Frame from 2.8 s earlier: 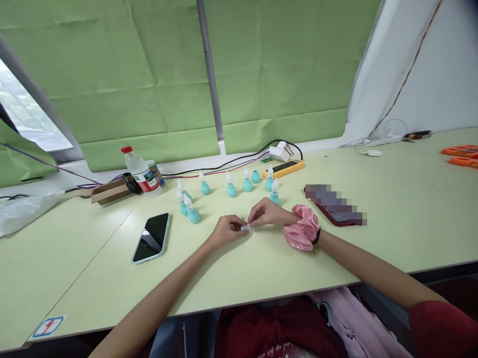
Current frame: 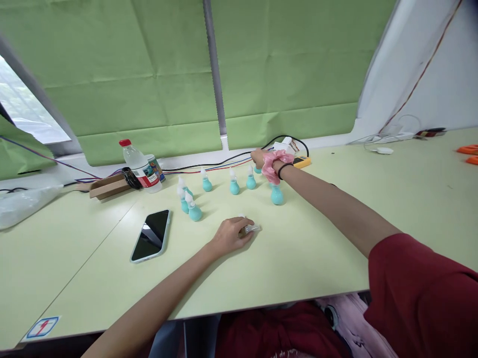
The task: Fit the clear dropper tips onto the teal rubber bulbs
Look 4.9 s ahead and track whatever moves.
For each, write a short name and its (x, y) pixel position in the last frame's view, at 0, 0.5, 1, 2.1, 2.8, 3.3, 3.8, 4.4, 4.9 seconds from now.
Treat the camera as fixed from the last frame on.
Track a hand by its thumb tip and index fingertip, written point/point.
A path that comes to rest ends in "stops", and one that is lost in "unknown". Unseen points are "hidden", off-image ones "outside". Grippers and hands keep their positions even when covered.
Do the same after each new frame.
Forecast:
teal rubber bulb: (258, 168) (238, 141) (251, 225) (237, 226) (239, 227) (216, 209) (227, 222) (231, 226) (235, 227)
clear dropper tip: (252, 229) (251, 226) hidden (255, 225) (251, 224) (230, 209) (240, 222) (244, 227) (248, 228)
translucent dropper cap: hidden hidden (241, 218) hidden hidden (231, 230) (255, 224) (254, 228) (258, 230)
left hand: (251, 233)/(254, 227) (249, 231)/(253, 219) (234, 205)/(233, 202) (252, 233)/(247, 232) (250, 229)/(250, 223) (229, 215)/(228, 214) (241, 228)/(245, 222) (245, 233)/(249, 228) (251, 234)/(256, 229)
right hand: (287, 134)/(274, 157) (241, 144)/(239, 138) (255, 227)/(249, 215) (259, 231)/(252, 225) (253, 221)/(253, 231) (232, 235)/(231, 230) (253, 229)/(251, 225) (253, 235)/(249, 229) (258, 236)/(253, 231)

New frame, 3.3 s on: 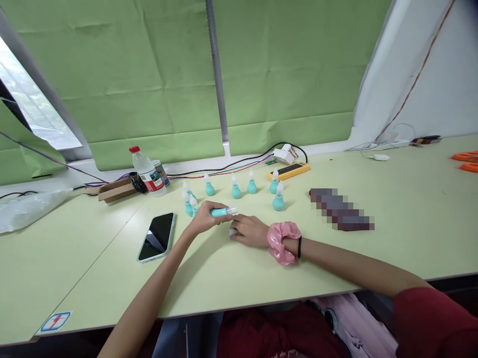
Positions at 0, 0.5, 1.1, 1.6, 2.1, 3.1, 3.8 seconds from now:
teal rubber bulb: (219, 212) (230, 224) (233, 228) (237, 229) (239, 211) (249, 196) (249, 196)
clear dropper tip: (232, 212) (242, 225) (246, 229) (249, 230) (240, 201) (248, 188) (248, 188)
translucent dropper cap: (233, 232) (256, 226) (255, 230) (258, 231) (242, 194) (248, 183) (248, 183)
teal bulb with capped dropper tip: (196, 209) (196, 209) (196, 209) (196, 209) (196, 209) (218, 196) (218, 194)
left hand: (232, 217)/(230, 217) (243, 229)/(247, 224) (246, 234)/(250, 230) (252, 235)/(256, 231) (239, 214)/(240, 203) (218, 186)/(218, 181) (199, 186)/(197, 175)
right hand: (234, 237)/(233, 232) (254, 231)/(251, 227) (254, 236)/(250, 231) (258, 237)/(254, 233) (240, 196)/(247, 201) (267, 178)/(268, 168) (277, 194)/(283, 189)

